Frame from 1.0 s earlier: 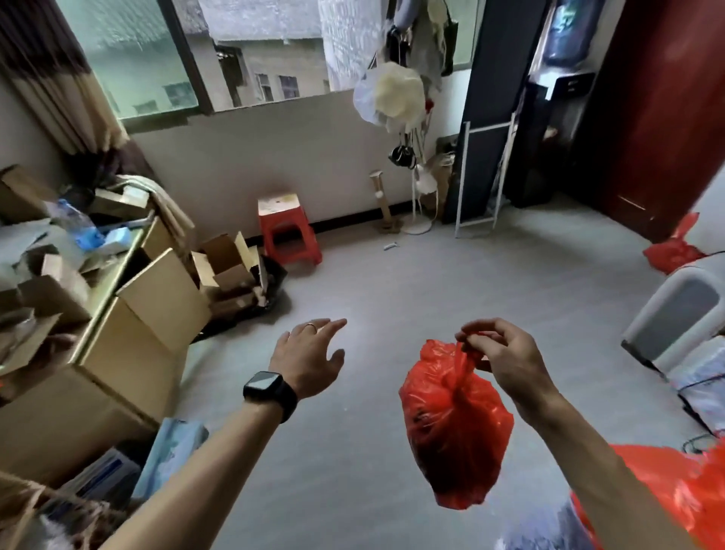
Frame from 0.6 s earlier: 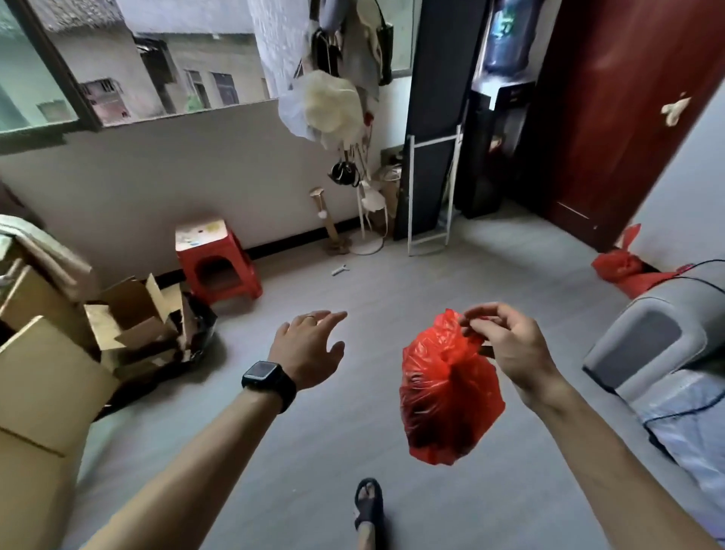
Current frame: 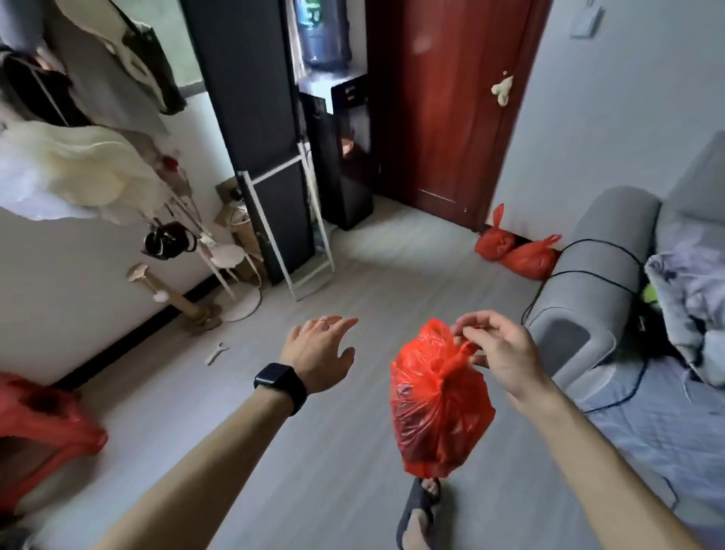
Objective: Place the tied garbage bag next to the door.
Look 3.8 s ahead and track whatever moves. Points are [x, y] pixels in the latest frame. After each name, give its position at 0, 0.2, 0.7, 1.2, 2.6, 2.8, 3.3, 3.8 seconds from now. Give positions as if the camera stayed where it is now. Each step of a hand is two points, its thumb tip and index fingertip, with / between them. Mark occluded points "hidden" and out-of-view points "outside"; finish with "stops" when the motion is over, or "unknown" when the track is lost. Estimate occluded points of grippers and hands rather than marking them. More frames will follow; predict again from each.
tied red garbage bag: [438, 399] [460, 312] [467, 202] [482, 150] [501, 203] [498, 216] [501, 223] [499, 226]
left hand: [354, 347]/[357, 314] [386, 275]/[388, 253] [415, 183]/[417, 174] [453, 146]/[458, 141] [506, 166]/[520, 157] [503, 169]/[520, 156] stops
right hand: [465, 330]/[458, 327] [470, 265]/[466, 261] [485, 177]/[481, 173] [499, 139]/[498, 137] [504, 207]/[507, 203] [500, 221]/[501, 216] [503, 220]/[500, 222] [502, 223]/[500, 226]

